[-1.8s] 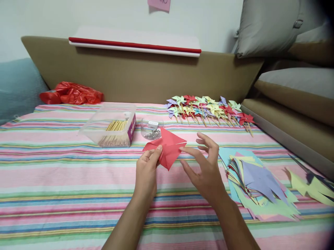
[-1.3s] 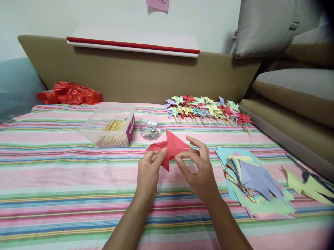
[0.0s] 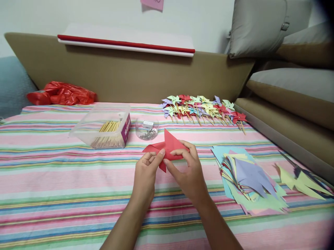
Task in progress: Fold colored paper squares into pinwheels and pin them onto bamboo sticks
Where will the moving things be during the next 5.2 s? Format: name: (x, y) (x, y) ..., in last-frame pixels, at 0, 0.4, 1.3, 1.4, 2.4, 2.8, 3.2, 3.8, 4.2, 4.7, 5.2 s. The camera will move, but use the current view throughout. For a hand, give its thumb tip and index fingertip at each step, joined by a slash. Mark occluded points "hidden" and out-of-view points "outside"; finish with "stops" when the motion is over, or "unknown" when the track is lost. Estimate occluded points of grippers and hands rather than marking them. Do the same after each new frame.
red paper pinwheel: (166, 149) (166, 150) (177, 149) (175, 150) (157, 151) (161, 150) (166, 151) (169, 151) (169, 152) (167, 156) (159, 170)
left hand: (166, 151)/(163, 156) (165, 151)/(161, 160) (174, 157)/(172, 154) (174, 156)/(172, 156) (157, 147)/(157, 151) (163, 149)/(161, 157) (166, 152)/(165, 158) (169, 153)/(169, 159) (170, 154)/(168, 161) (168, 156)/(164, 169) (158, 173)/(147, 185)
right hand: (168, 159)/(170, 156) (171, 161)/(178, 146) (179, 149)/(176, 152) (177, 150)/(174, 152) (169, 163)/(164, 161) (172, 157)/(170, 158) (173, 155)/(172, 156) (173, 154)/(174, 158) (172, 154)/(174, 159) (171, 168)/(172, 168) (153, 124)/(154, 127)

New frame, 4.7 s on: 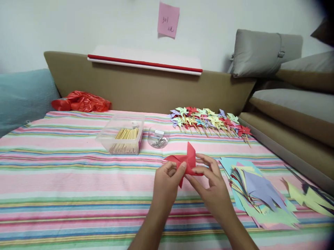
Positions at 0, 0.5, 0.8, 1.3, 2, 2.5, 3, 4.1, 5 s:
red paper pinwheel: (186, 163) (178, 176) (182, 183) (183, 183) (181, 184) (166, 174) (170, 173) (181, 171) (186, 178)
left hand: (189, 162)/(184, 175) (176, 179)/(167, 189) (177, 188)/(178, 193) (175, 189)/(179, 193) (175, 188)/(176, 194) (164, 175)/(157, 186) (172, 172)/(159, 189) (184, 173)/(175, 186) (189, 178)/(185, 187)
right hand: (189, 175)/(190, 174) (171, 134)/(170, 136) (154, 140)/(157, 139) (158, 142)/(159, 138) (155, 141)/(156, 138) (196, 153)/(197, 157) (206, 187)/(199, 173) (193, 182)/(191, 185) (194, 184)/(191, 187)

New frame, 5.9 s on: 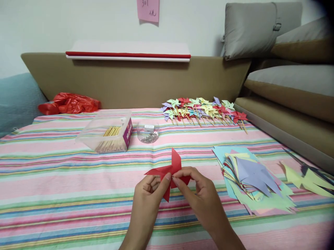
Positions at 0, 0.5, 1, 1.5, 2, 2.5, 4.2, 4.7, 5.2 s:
red paper pinwheel: (170, 172) (173, 173) (177, 174) (179, 174) (180, 175) (179, 174) (192, 174) (197, 171) (198, 167)
left hand: (171, 174)/(161, 190) (174, 177)/(169, 188) (178, 180)/(180, 176) (177, 181)/(180, 175) (177, 181)/(179, 176) (177, 181)/(177, 177) unknown
right hand: (176, 177)/(174, 179) (177, 176)/(174, 182) (180, 177)/(179, 182) (182, 175)/(187, 167) (180, 176)/(176, 174) (182, 175)/(178, 174) (196, 174)/(195, 173) (201, 173)/(200, 171) (201, 168)/(200, 169)

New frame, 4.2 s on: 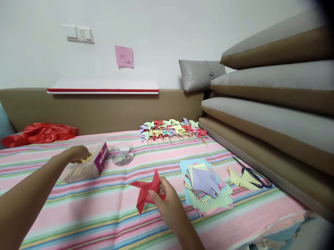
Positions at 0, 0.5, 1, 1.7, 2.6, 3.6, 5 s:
red paper pinwheel: (148, 190) (151, 187) (153, 183) (169, 171) (145, 209) (141, 211) (129, 215)
bamboo stick: hidden hidden (87, 135) (137, 191) (141, 196) (143, 203) (133, 202)
right hand: (151, 190)/(151, 189) (154, 188)/(154, 187) (155, 184)/(155, 185) (171, 175)/(172, 176) (147, 203)/(147, 204) (146, 205)/(145, 204) (137, 208)/(130, 209)

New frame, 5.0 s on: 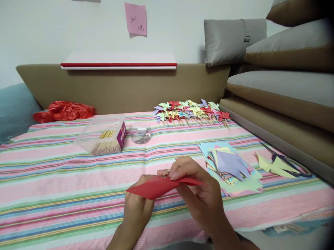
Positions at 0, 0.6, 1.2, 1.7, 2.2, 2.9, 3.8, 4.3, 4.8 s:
red paper pinwheel: (163, 186) (126, 237) (141, 236) (144, 234) (160, 196) (146, 150) (199, 108) (202, 108) (207, 110)
bamboo stick: (165, 174) (140, 211) (148, 207) (151, 206) (160, 188) (151, 168) (202, 127) hidden hidden
left hand: (154, 183)/(162, 176) (143, 191)/(151, 180) (149, 194)/(157, 184) (149, 195)/(158, 185) (153, 184)/(161, 182) (159, 170)/(152, 175) (168, 162)/(172, 171) unknown
right hand: (176, 180)/(171, 180) (148, 240)/(138, 247) (161, 232)/(140, 240) (165, 229)/(147, 241) (171, 194)/(170, 192) (157, 182)/(161, 191) (203, 128)/(201, 140) (190, 117)/(192, 117) (196, 116)/(199, 116)

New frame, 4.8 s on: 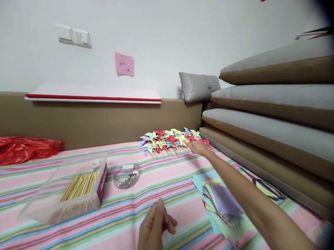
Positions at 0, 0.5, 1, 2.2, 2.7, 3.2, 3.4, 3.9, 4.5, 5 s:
purple paper square: (226, 201) (231, 204) (237, 205) (190, 222) (180, 228) (172, 224) (171, 225) (173, 227) (176, 227) (177, 226)
left hand: (161, 198)/(165, 226) (164, 218)/outside (127, 249)/outside (184, 212)/(182, 210) (179, 227)/(177, 228) (171, 224)/(169, 220) (170, 224)/(167, 219) (171, 227)/(168, 215) (179, 227)/(175, 220) (180, 227)/(177, 221)
right hand: (187, 148)/(189, 148) (227, 213)/(223, 193) (237, 207)/(228, 201) (187, 204)/(182, 197) (186, 210)/(185, 197) (189, 216)/(181, 196) (184, 229)/(176, 214) (180, 238)/(176, 234) (182, 226)/(180, 226) (182, 226)/(181, 227)

